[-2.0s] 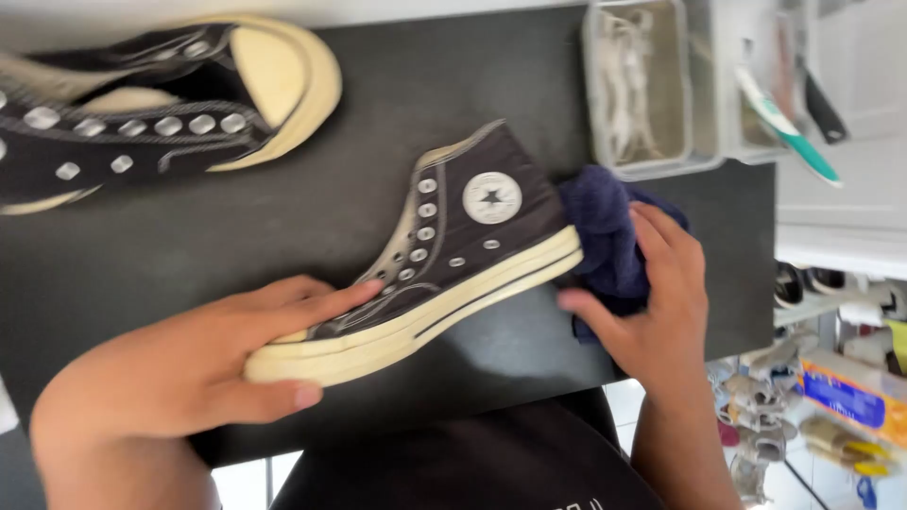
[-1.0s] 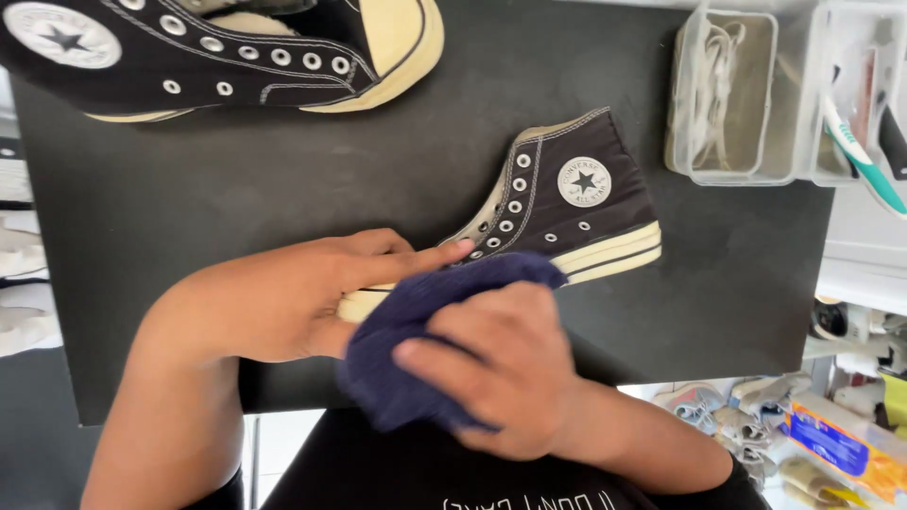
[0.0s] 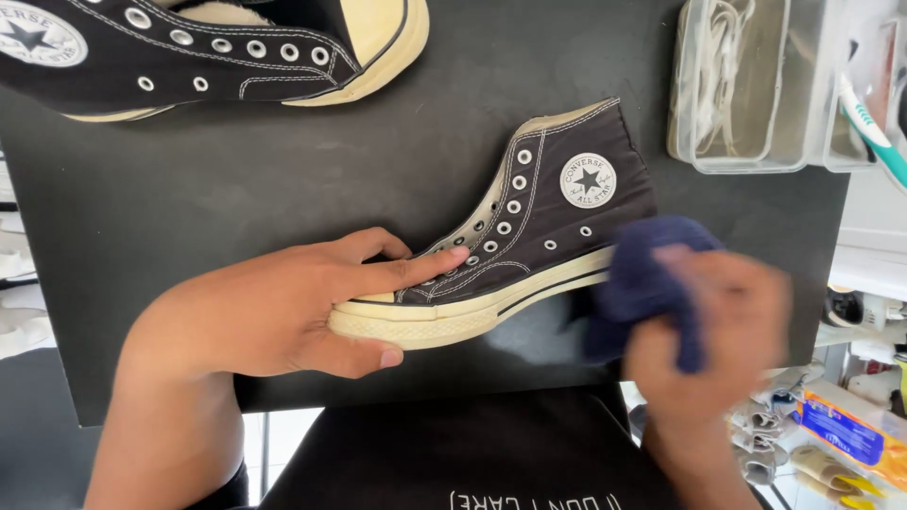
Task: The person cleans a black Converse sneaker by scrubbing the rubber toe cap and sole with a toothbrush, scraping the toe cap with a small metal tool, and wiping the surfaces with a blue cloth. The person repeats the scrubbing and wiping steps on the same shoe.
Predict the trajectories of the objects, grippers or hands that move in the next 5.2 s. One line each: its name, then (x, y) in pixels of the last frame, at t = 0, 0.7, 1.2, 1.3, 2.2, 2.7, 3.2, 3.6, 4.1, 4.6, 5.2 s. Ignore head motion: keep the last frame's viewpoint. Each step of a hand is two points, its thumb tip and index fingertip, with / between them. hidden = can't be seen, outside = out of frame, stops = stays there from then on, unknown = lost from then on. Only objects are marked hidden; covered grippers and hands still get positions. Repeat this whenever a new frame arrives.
black Converse high-top sneaker: (513, 238) (506, 226) (544, 200) (554, 212) (548, 205) (543, 223) (564, 213) (564, 198) (547, 207) stops
dark blue cloth: (652, 283) (706, 235) (736, 233) (742, 222) stops
white and teal toothbrush: (870, 127) (870, 127) (870, 127) (870, 127) (869, 135) (861, 147) (901, 168) (782, 150) (789, 170) (820, 190) (663, 311)
left hand: (388, 357)/(457, 255) (477, 375)/(471, 324) (577, 385)/(546, 271) (540, 314)/(521, 242) (568, 171)/(529, 61) (526, 153)/(604, 91) (564, 221)/(494, 135) (572, 200)/(506, 129) (562, 204)/(509, 127) (568, 194)/(507, 128) (540, 143)/(518, 121)
right hand: (676, 318)/(662, 259) (735, 258)/(714, 255) (675, 292)/(739, 253) (687, 291)/(750, 245) (853, 144)/(876, 130) (864, 187)/(875, 180) outside (794, 174)/(803, 154) (807, 190)/(813, 168) (850, 217)/(844, 212) (685, 329)/(673, 321)

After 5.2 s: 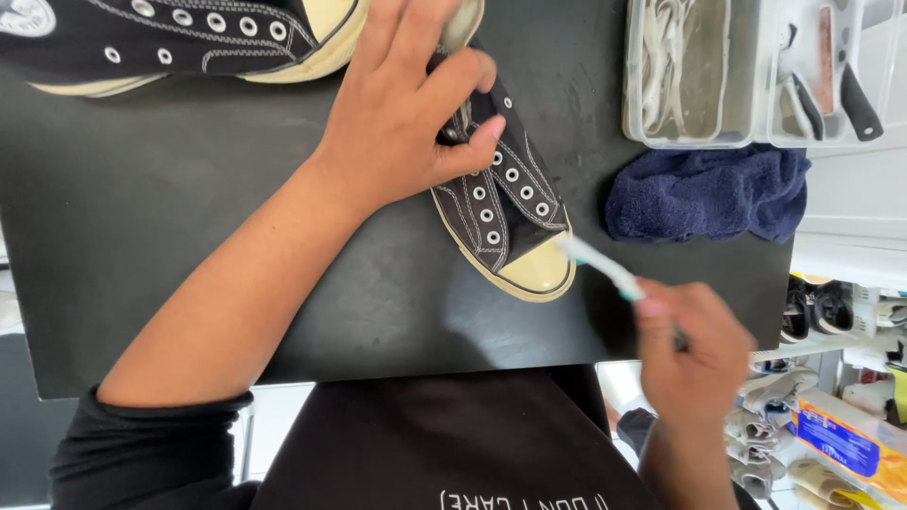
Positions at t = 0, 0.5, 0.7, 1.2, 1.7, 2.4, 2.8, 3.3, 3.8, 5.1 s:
black Converse high-top sneaker: (496, 173) (494, 177) (491, 177) (484, 181) (482, 184) (486, 188) (492, 191) (503, 188) (504, 183) (497, 176)
white and teal toothbrush: (621, 279) (599, 276) (600, 265) (582, 261) (595, 293) (549, 324) (562, 330) (589, 290) (573, 291) (600, 273)
left hand: (494, 110)/(468, 84) (466, 126)/(487, 96) (466, 128)/(490, 97) (467, 129)/(490, 99) (463, 130)/(490, 100) (474, 125)/(497, 100) (477, 122)/(507, 93) (470, 117)/(450, 116) (475, 124)/(508, 90) (465, 126)/(503, 92)
right hand: (645, 298)/(634, 292) (639, 284)/(624, 282) (651, 276)/(634, 272) (629, 269)/(623, 272) (619, 306)/(607, 309) (589, 324)/(609, 339) (604, 333)/(621, 343) (606, 313)/(601, 343) (588, 320)/(594, 355) (633, 289)/(643, 316)

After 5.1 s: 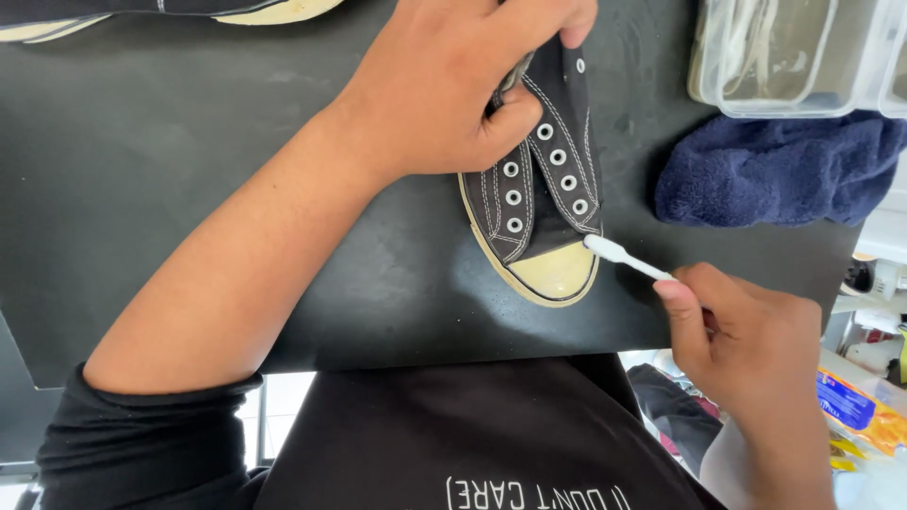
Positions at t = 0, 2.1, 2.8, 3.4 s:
white and teal toothbrush: (645, 266) (603, 316) (595, 283) (644, 301)
left hand: (497, 89)/(552, 46) (503, 80)/(489, 71) (509, 81)/(492, 75) (509, 83)/(483, 80)
right hand: (676, 280)/(683, 309) (621, 339)/(634, 374) (621, 296)/(647, 322) (658, 311)/(657, 321)

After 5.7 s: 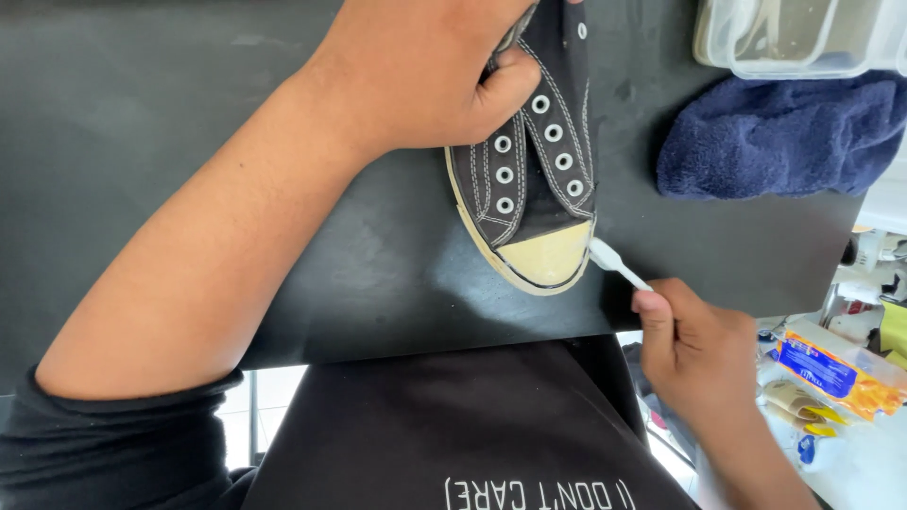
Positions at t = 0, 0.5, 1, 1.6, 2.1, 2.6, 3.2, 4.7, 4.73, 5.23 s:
black Converse high-top sneaker: (527, 142) hidden hidden (554, 109) (553, 109) (547, 109) (549, 112) (531, 116) (528, 116) (523, 147)
white and teal toothbrush: (626, 273) (601, 262) (599, 281) outside outside stops
small black brush: hidden hidden hidden outside outside outside outside outside outside (546, 288)
right hand: (651, 293)/(640, 311) (613, 295)/(593, 344) (623, 300)/(632, 335) outside outside outside outside outside outside (588, 276)/(586, 259)

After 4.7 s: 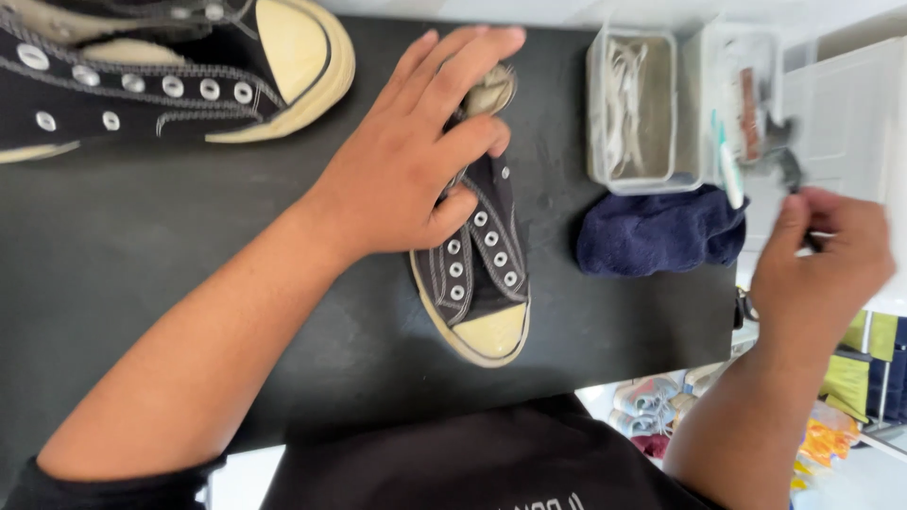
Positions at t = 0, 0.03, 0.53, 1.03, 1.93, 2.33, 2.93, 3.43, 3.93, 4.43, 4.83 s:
black Converse high-top sneaker: (473, 229) (471, 229) (470, 248) (474, 245) (475, 253) (475, 256) (471, 257) (471, 256) (475, 247) stops
small black brush: (794, 184) (802, 173) (495, 357) (529, 333) (512, 362) (559, 340) (512, 350) (535, 364) (558, 320) (553, 332) (547, 305)
right hand: (803, 203)/(806, 200) (816, 205)/(817, 200) (531, 345)/(528, 332) (566, 322)/(555, 314) (563, 347)/(556, 331) (586, 346)/(582, 330) (551, 351)/(546, 334) (572, 359)/(570, 362) (579, 336)/(579, 320) (572, 338)/(570, 323) (569, 322)/(564, 306)

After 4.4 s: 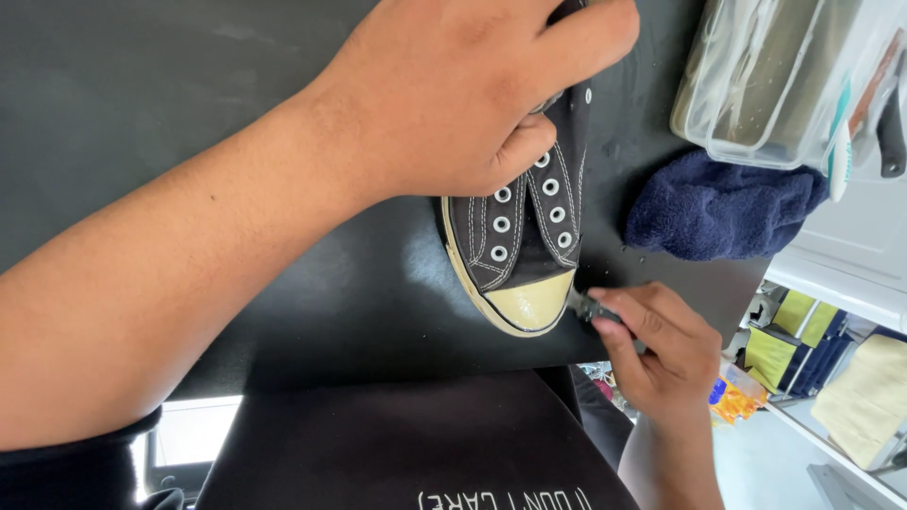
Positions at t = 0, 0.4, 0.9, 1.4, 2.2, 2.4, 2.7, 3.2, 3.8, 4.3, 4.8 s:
small black brush: (598, 310) (607, 280) (592, 306) (593, 299) (571, 310) (560, 339) (506, 310) (593, 305) (595, 299) (575, 313) (615, 289)
left hand: (518, 95)/(575, 41) (526, 105)/(587, 41) (533, 106)/(589, 29) (529, 104)/(586, 38) (536, 107)/(600, 46) (533, 103)/(608, 44) (529, 101)/(609, 50) (529, 101)/(608, 55) (533, 97)/(598, 42) (526, 93)/(579, 43) (525, 95)/(588, 41)
right hand: (602, 313)/(601, 294) (610, 298)/(604, 276) (595, 320)/(588, 298) (597, 331)/(592, 303) (588, 324)/(588, 297) (589, 338)/(589, 330) (547, 315)/(544, 302) (605, 316)/(607, 289) (598, 306)/(604, 286) (590, 319)/(592, 301) (624, 315)/(621, 291)

